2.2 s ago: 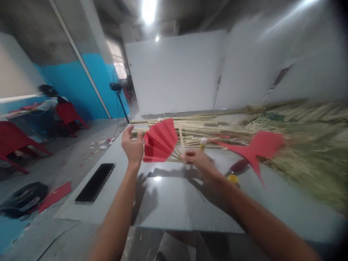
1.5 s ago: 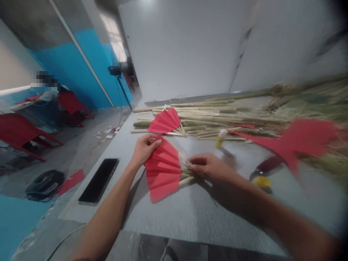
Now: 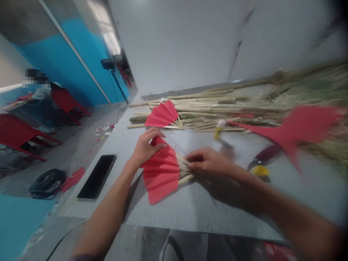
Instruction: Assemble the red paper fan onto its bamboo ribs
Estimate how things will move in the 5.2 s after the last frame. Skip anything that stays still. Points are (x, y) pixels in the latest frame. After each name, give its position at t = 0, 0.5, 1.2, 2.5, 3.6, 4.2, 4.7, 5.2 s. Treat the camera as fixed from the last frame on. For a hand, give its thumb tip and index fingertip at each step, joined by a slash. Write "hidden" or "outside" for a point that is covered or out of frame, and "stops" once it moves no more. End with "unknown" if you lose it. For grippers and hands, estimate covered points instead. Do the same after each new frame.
red paper fan with bamboo ribs: (163, 172) (164, 177) (165, 180) (165, 163) (165, 137) (166, 133) (174, 128) (178, 127)
left hand: (167, 144)/(165, 140) (172, 154)/(168, 154) (168, 154)/(174, 145) (166, 140)/(166, 131) (163, 138)/(167, 141) (159, 138)/(161, 141) (163, 142)/(164, 150) (171, 142)/(172, 146)
right hand: (190, 166)/(186, 170) (192, 170)/(193, 176) (192, 169)/(193, 175) (191, 160)/(186, 163) (199, 149)/(189, 147) (186, 155)/(185, 138) (190, 152)/(189, 141) (191, 148)/(193, 140)

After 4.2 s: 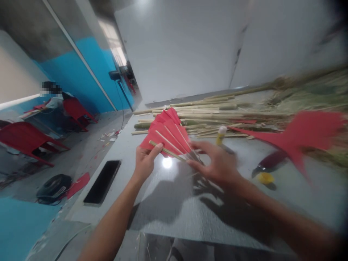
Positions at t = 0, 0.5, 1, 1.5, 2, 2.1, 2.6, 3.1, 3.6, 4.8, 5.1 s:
red paper fan with bamboo ribs: (169, 139) (176, 134) (181, 133) (178, 134) (178, 135) (178, 135) (180, 136) (181, 134) stops
left hand: (162, 144)/(164, 147) (166, 148)/(167, 156) (174, 148)/(175, 151) (173, 147)/(171, 146) (169, 143)/(170, 144) (169, 143)/(169, 144) (170, 144)/(170, 140) (172, 147)/(172, 144) (173, 149)/(173, 149) (173, 146)/(177, 148) (169, 144)/(178, 148)
right hand: (188, 160)/(188, 144) (192, 158)/(192, 147) (194, 154)/(195, 145) (192, 156)/(193, 151) (192, 156)/(193, 152) (192, 157)/(193, 152) (192, 158)/(195, 157) (193, 153)/(193, 153) (193, 154)/(194, 152) (195, 156)/(199, 152) (195, 156)/(198, 153)

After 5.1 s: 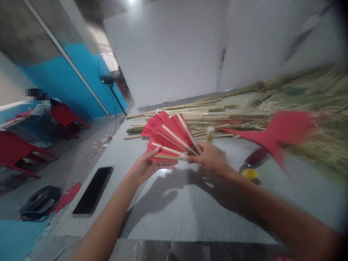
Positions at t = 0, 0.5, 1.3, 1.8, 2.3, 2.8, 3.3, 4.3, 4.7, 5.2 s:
red paper fan with bamboo ribs: (173, 139) (174, 138) (173, 139) (173, 139) (173, 138) (173, 139) (171, 139) (167, 139) (171, 134) (172, 132)
left hand: (160, 147)/(169, 151) (150, 146)/(156, 147) (156, 148)/(162, 149) (157, 147)/(165, 150) (150, 146)/(155, 146) (156, 153)/(158, 143) (156, 157)/(158, 144) (153, 155)/(155, 144) (156, 158)/(157, 142) (159, 157)/(160, 143)
right hand: (185, 158)/(188, 155) (186, 156)/(190, 153) (188, 157)/(189, 153) (187, 156)/(190, 153) (187, 156)/(191, 153) (187, 156)/(191, 154) (192, 142)/(191, 147) (188, 147)/(188, 153) (195, 137)/(196, 147) (201, 133)/(200, 142)

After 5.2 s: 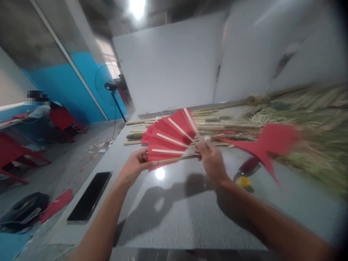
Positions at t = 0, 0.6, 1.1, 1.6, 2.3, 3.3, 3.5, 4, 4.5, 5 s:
red paper fan with bamboo ribs: (172, 139) (267, 106) (190, 171) (184, 157) (177, 140) (174, 139) (171, 141) (172, 137) (174, 135) (172, 134)
left hand: (159, 162)/(160, 150) (157, 158)/(166, 151) (148, 146)/(155, 148) (150, 146)/(158, 150) (156, 150)/(164, 154) (167, 160)/(170, 157) (164, 159)/(167, 157) (164, 157)/(170, 156) (164, 156)/(171, 156) (158, 153)/(166, 156)
right hand: (199, 141)/(197, 150) (217, 132)/(222, 136) (208, 143)/(213, 152) unknown

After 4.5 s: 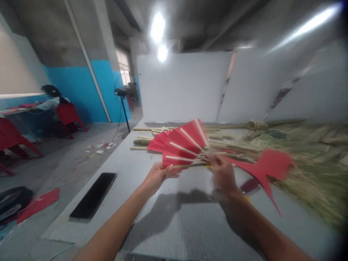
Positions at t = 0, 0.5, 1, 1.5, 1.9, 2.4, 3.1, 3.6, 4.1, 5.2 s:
red paper fan with bamboo ribs: (184, 146) (182, 145) (179, 148) (178, 145) (181, 146) (195, 139) (190, 142) (194, 143) (192, 147) (199, 138)
left hand: (175, 164)/(179, 165) (169, 160)/(174, 165) (173, 164)/(178, 163) (173, 164)/(172, 163) (173, 164)/(171, 161) (178, 155)/(173, 152) (177, 159)/(169, 151) (186, 163)/(187, 159) (189, 168)/(197, 160) (185, 161)/(187, 159)
right hand: (209, 154)/(205, 158) (206, 152)/(203, 156) (202, 154)/(199, 163) (201, 154)/(200, 164) (206, 153)/(203, 162) (219, 148)/(214, 154) (216, 148)/(212, 155) (217, 150)/(213, 155) (215, 151)/(211, 156) (226, 147)/(221, 152)

